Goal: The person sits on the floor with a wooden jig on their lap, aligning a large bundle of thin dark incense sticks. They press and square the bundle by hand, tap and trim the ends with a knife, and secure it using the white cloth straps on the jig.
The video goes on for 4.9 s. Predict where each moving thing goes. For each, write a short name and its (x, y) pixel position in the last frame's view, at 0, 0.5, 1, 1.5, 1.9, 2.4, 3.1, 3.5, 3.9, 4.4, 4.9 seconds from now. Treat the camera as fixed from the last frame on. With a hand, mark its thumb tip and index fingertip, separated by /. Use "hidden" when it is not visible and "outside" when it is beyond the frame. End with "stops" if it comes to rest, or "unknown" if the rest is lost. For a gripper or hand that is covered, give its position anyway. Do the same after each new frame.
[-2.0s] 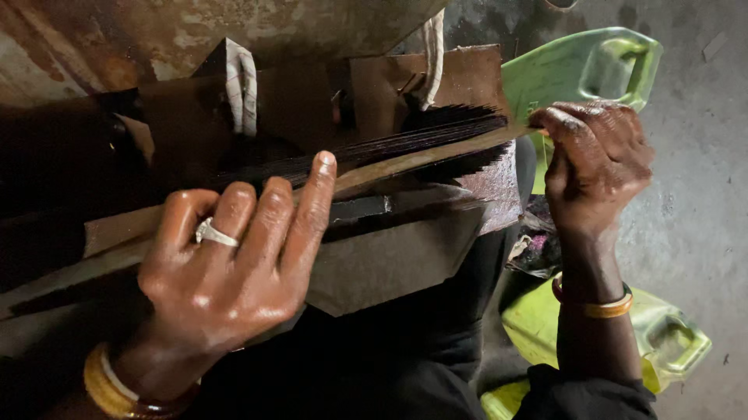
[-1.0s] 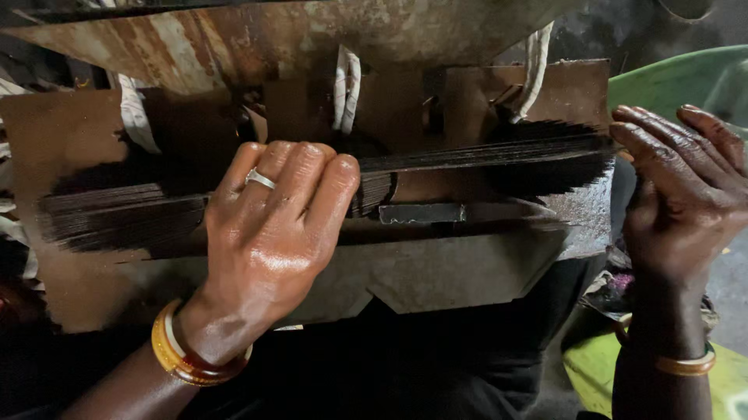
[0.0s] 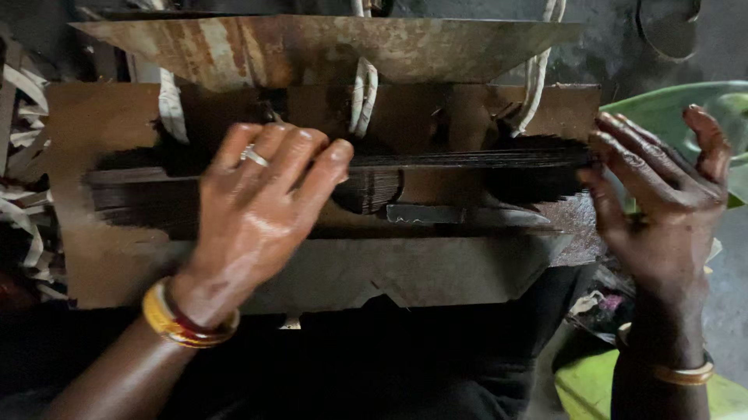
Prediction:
thin grey trapezoid metal sheet: (348, 176) (336, 165) (336, 163) (336, 160) (334, 163) (337, 161) (337, 161) (337, 161) (337, 161) hidden hidden
thin grey trapezoid metal sheet: (376, 268) (376, 268) (376, 268) (376, 268) (376, 268) (376, 268) (368, 255) (393, 266) (322, 242) (290, 177) (280, 174)
left hand: (349, 164)/(343, 143) (249, 158)/(251, 159) (235, 164)/(238, 168) (231, 163)/(233, 168) (231, 164)/(240, 168) (236, 173)/(236, 171) (364, 290)/(347, 214) (362, 289)/(358, 242) (190, 256)/(190, 236) (74, 175)/(58, 172) (62, 177)/(45, 170)
right hand: (583, 166)/(588, 141) (489, 163)/(438, 132) (468, 151)/(422, 138) (461, 155)/(412, 141) (462, 150)/(409, 142) (452, 149)/(406, 131) (402, 273)/(410, 213) (423, 279)/(443, 233) (460, 250)/(459, 227) (434, 202)/(430, 175) (418, 191)/(412, 157)

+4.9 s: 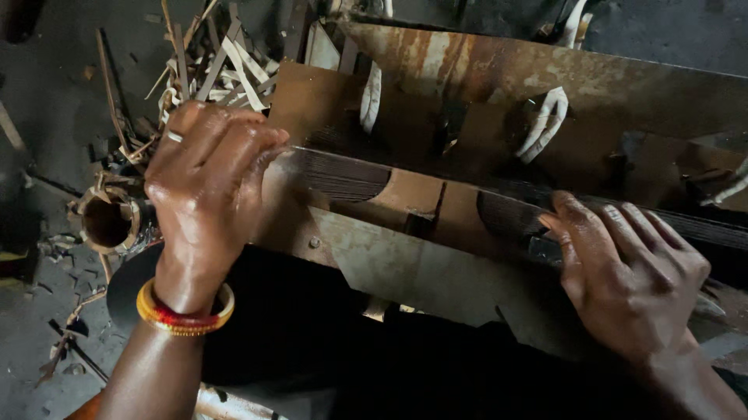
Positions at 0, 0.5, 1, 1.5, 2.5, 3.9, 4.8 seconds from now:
thin grey trapezoid metal sheet: (456, 184) (458, 181) (498, 184) (505, 185) (497, 184) (493, 189) (499, 193)
left hand: (276, 140)/(272, 132) (265, 120)/(269, 126) (265, 165)/(275, 146) (277, 164)/(286, 154) (427, 178)/(462, 92) (449, 185)/(482, 96) (465, 307)/(473, 239)
right hand: (559, 233)/(565, 196) (542, 207)/(545, 165) (597, 215)/(586, 185) (577, 209)/(585, 187) (592, 208)/(590, 148) (597, 214)/(600, 159) (515, 323)/(544, 258)

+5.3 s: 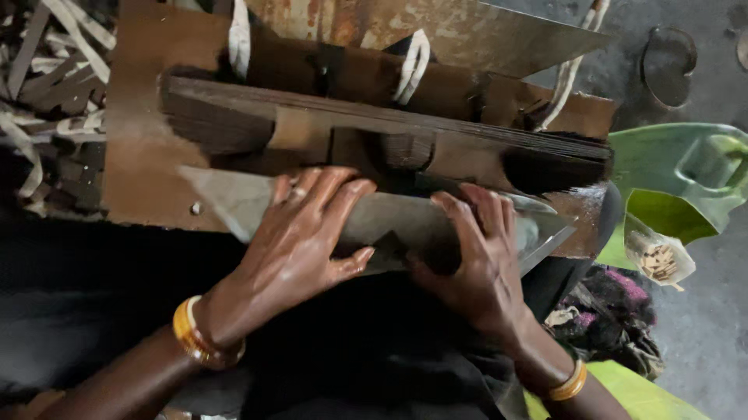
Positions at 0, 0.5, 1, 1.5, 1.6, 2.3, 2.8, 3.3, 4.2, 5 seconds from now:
thin grey trapezoid metal sheet: (392, 216) (379, 201) (413, 145) (407, 135) (409, 130) (395, 130) (384, 125) (379, 125) (383, 128) (397, 122)
left hand: (368, 252)/(364, 184) (325, 202)/(350, 191) (388, 125)/(437, 129) (396, 123)/(461, 116) (399, 121)/(453, 118) (384, 125)/(394, 113) (362, 138)/(364, 56) (348, 135)/(346, 53) (340, 141)/(339, 42) (370, 270)/(360, 192)
right hand: (417, 260)/(439, 196) (539, 242)/(523, 216) (659, 193)/(638, 174) (663, 190)/(640, 175) (665, 192)/(644, 172) (617, 181)/(604, 155) (537, 163)/(490, 126) (501, 155)/(460, 135) (490, 148)/(456, 125) (413, 259)/(431, 203)

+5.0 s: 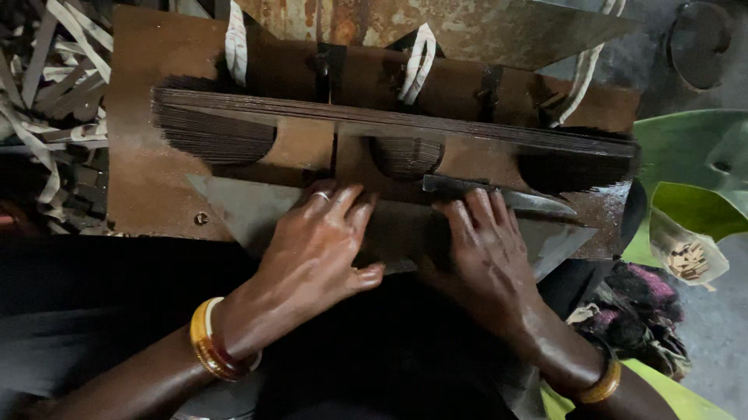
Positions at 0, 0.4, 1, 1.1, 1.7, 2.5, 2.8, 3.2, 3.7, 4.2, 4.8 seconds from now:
thin grey trapezoid metal sheet: (397, 228) (409, 228) (373, 172) (373, 156) (365, 135) (397, 137) (400, 138) (397, 132) (390, 130) stops
left hand: (380, 274)/(368, 193) (381, 266)/(376, 204) (150, 123)/(139, 114) (127, 107)/(117, 103) (119, 103)/(107, 95) (144, 115)/(137, 117) (140, 143)/(142, 122) (148, 144)/(143, 135) (258, 136)/(255, 29) (324, 135)/(343, 34) (338, 135)/(345, 12)
right hand: (423, 261)/(442, 203) (437, 274)/(458, 210) (495, 233)/(490, 201) (491, 216)/(486, 184) (485, 180)/(485, 154) (481, 161)/(480, 135) (469, 157)/(474, 130) (472, 152)/(481, 118) (471, 152)/(484, 90) (479, 143)/(475, 91) (482, 145)/(479, 96)

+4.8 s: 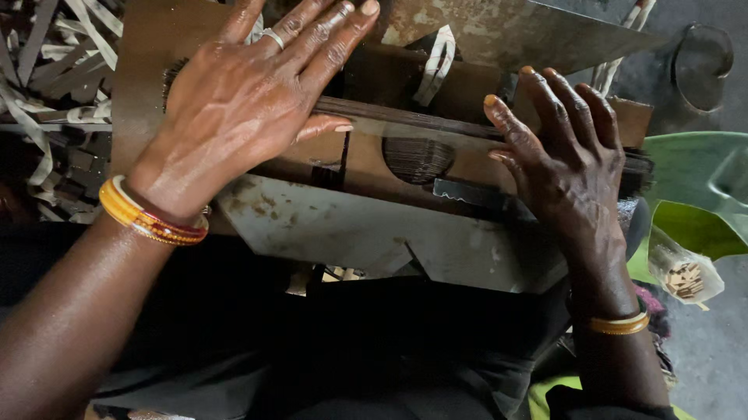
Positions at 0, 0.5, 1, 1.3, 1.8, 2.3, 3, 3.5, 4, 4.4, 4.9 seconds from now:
thin grey trapezoid metal sheet: (403, 228) (403, 228) (408, 230) (404, 224) (407, 222) (407, 222) (376, 215) (430, 148) (417, 149) (420, 147) (430, 145)
left hand: (347, 133)/(366, 8) (339, 133)/(358, 14) (379, 271)/(378, 188) (378, 267)/(375, 186) (379, 264)/(373, 182) (384, 262)/(375, 180) (324, 212)/(346, 199) (372, 122)/(440, 129) (392, 128)/(460, 131) (397, 129)/(468, 123) (398, 112)/(484, 115)
right hand: (490, 152)/(493, 103) (487, 151)/(491, 102) (423, 278)/(450, 206) (430, 266)/(448, 199) (433, 266)/(449, 200) (434, 265)/(455, 198) (572, 237)/(556, 226) (673, 200)/(660, 181) (704, 177)/(671, 170) (696, 189)/(674, 177) (673, 193)/(665, 182)

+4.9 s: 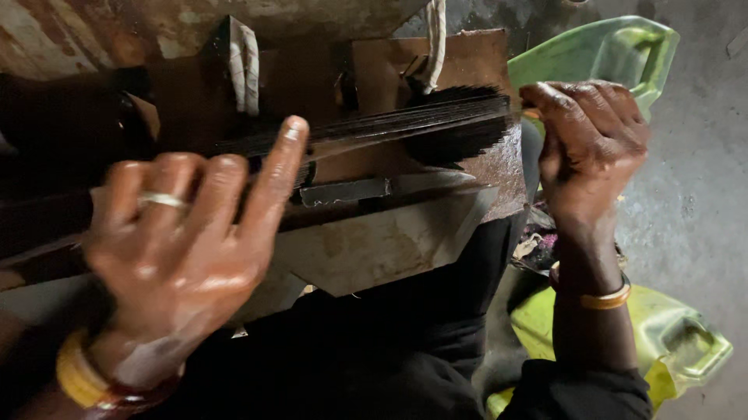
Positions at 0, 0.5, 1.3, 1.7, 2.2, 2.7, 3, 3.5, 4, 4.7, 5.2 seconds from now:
thin grey trapezoid metal sheet: (257, 166) (241, 163) (231, 161) (243, 155) (242, 151) (243, 152) (242, 154) (241, 157) (242, 146) stops
left hand: (211, 137)/(309, 107) (255, 140)/(260, 132) (234, 147)/(235, 142) (248, 155)/(200, 80) (237, 163)/(204, 64) (230, 169)/(181, 68) (221, 171)/(163, 62) (214, 181)/(166, 69) (300, 241)/(267, 174) (300, 276)/(257, 203) (302, 283)/(259, 208)
right hand: (547, 111)/(536, 103) (564, 106)/(542, 78) (529, 115)/(507, 86) (479, 109)/(496, 67) (425, 120)/(388, 71) (408, 129)/(372, 80) (405, 126)/(367, 81) (399, 129)/(365, 83) (350, 249)/(355, 170) (347, 260)/(341, 194) (345, 264)/(342, 197)

